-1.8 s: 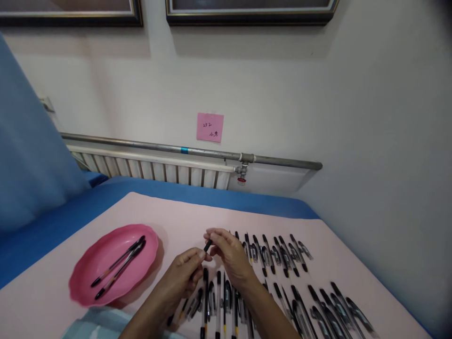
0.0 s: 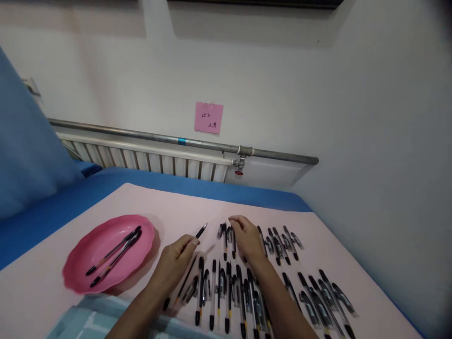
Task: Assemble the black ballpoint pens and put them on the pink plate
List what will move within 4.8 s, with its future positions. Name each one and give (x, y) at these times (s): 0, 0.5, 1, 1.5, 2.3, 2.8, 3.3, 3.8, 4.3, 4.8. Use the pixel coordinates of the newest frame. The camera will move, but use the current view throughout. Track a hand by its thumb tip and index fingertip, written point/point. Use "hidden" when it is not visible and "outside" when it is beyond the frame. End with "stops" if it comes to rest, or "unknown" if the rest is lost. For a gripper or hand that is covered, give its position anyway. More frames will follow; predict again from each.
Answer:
black ballpoint pen: (187, 248) (188, 249) (188, 250) (191, 251) (187, 250) (185, 250) (123, 251) (123, 259) stops
clear and black pen cap: (220, 231) (213, 235) (206, 240) (222, 216) (203, 227) (201, 227) (140, 234) stops
clear pen barrel with black ends: (225, 241) (225, 241) (225, 241) (225, 241) (225, 241) (225, 241) (225, 241) (225, 241) (217, 240) (186, 238)
left hand: (197, 240)/(199, 249) (198, 241)/(202, 250) (198, 241)/(201, 252) (201, 242)/(204, 252) (199, 240)/(202, 249) (193, 238)/(197, 246) (136, 244)/(132, 251) (187, 241)/(188, 240) (209, 237)/(210, 242) (195, 226)/(194, 232)
right hand: (233, 219)/(227, 219) (216, 235)/(215, 238) (213, 245)/(209, 243) (221, 217)/(218, 219) (201, 232)/(204, 238) (198, 230)/(198, 239) (244, 210)/(241, 209) (231, 240)/(228, 244) (220, 247)/(220, 248) (218, 231)/(216, 233)

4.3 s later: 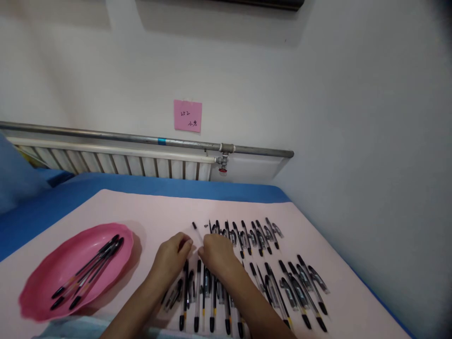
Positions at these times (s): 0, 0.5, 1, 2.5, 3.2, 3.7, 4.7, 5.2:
clear pen barrel with black ends: (201, 240) (166, 242) (167, 243) (177, 256) (177, 256) (177, 256) (170, 243) (170, 244)
black ink refill: (210, 232) hidden hidden (209, 215) (211, 214) (209, 216) (172, 240) (172, 241)
small silver pen tip: (206, 226) (206, 226) (206, 226) (206, 226) (206, 226) (206, 226) (206, 226) (187, 234)
left hand: (191, 238)/(193, 243) (175, 229)/(175, 235) (175, 229)/(176, 235) (191, 246)/(192, 253) (189, 248)/(192, 253) (189, 248)/(193, 252) (179, 233)/(183, 234) (180, 234)/(183, 236)
right hand: (203, 247)/(204, 248) (201, 231)/(199, 233) (206, 231)/(201, 230) (211, 211)/(213, 211) (211, 212)/(212, 211) (210, 213)/(211, 213) (200, 224)/(194, 221) (201, 239)/(195, 241)

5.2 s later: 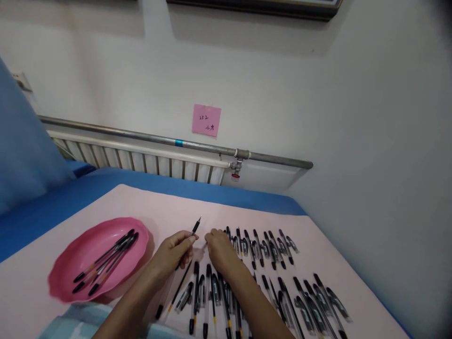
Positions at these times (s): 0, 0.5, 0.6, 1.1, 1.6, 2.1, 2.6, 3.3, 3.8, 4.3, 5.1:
clear pen barrel with black ends: (186, 245) (189, 249) (191, 249) stops
small silver pen tip: (206, 237) (210, 229) (213, 221) (210, 225) stops
left hand: (196, 236)/(197, 238) (199, 239)/(200, 244) (200, 240)/(201, 245) (205, 244)/(204, 252) (203, 242)/(204, 250) (198, 240)/(204, 249) stops
right hand: (212, 243)/(206, 244) (213, 233)/(206, 230) (217, 225)/(210, 221) (213, 221)/(211, 217) (210, 223)/(211, 217) (212, 225)/(213, 216) (210, 226)/(210, 218) (210, 224)/(206, 221) (208, 225)/(204, 227) stops

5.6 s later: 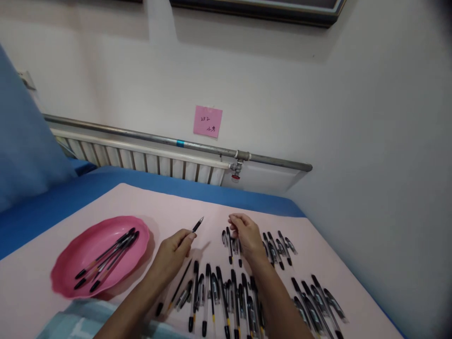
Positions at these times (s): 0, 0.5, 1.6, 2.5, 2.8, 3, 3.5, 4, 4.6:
clear pen barrel with black ends: (184, 242) (187, 247) (189, 250) (113, 248) (106, 259) stops
clear and black pen cap: (224, 237) (220, 236) (208, 227) (142, 224) (132, 236) (127, 239) stops
clear pen barrel with black ends: (230, 245) (230, 245) (230, 245) (230, 245) (230, 245) (222, 245) (203, 244) (187, 258) (191, 261)
left hand: (194, 235)/(195, 246) (197, 238)/(196, 251) (199, 241)/(200, 250) (136, 231)/(134, 237) (138, 234)/(133, 240) (168, 239)/(168, 235) (191, 243)/(193, 242) (196, 245)/(194, 248) (202, 249)/(199, 256)
right hand: (230, 216)/(225, 218) (224, 242)/(219, 240) (207, 228)/(210, 231) (244, 215)/(244, 214) (243, 226)/(240, 225) (233, 242)/(229, 241) (205, 251)/(204, 244) (231, 239)/(226, 239) (232, 249)/(226, 241)

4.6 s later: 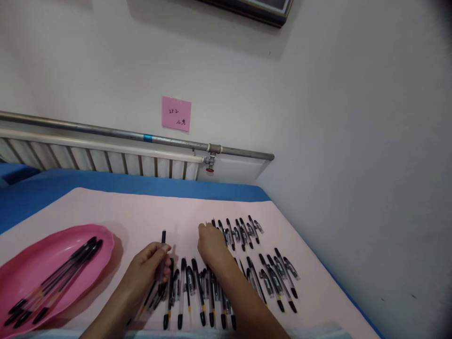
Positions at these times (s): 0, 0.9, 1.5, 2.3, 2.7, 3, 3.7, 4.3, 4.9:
clear pen barrel with black ends: (162, 259) (159, 258) (159, 258) (166, 271) (164, 270) (163, 270) (151, 261) stops
black ink refill: hidden hidden hidden (195, 218) (195, 219) (193, 220) (152, 257) stops
left hand: (172, 245)/(171, 252) (171, 245)/(167, 255) (172, 245)/(168, 255) (179, 256)/(184, 258) (178, 255)/(182, 257) (177, 255)/(182, 256) (166, 245)/(170, 246) (169, 247)/(171, 254) (170, 247)/(172, 254)
right hand: (207, 239)/(201, 233) (207, 225)/(207, 226) (197, 235)/(193, 229) (208, 205)/(212, 199) (208, 204)/(212, 199) (208, 205)/(211, 199) (203, 210)/(199, 214) (208, 226)/(207, 227) (196, 222)/(191, 219)

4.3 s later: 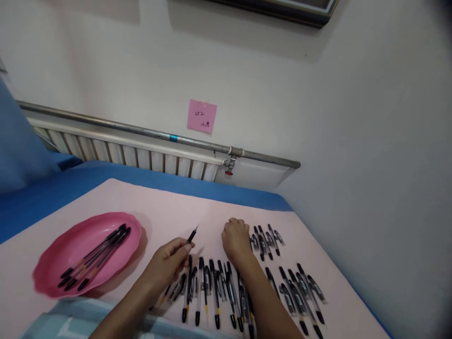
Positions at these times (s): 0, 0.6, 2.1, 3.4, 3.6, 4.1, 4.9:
small silver pen tip: hidden (213, 219) (195, 227) (193, 227) (193, 230) stops
right hand: (227, 229)/(225, 230) (216, 224)/(210, 220) (195, 227)/(196, 225) (194, 225)/(189, 224) (195, 225)/(191, 226) (196, 226)/(193, 228) (195, 228)/(192, 232)

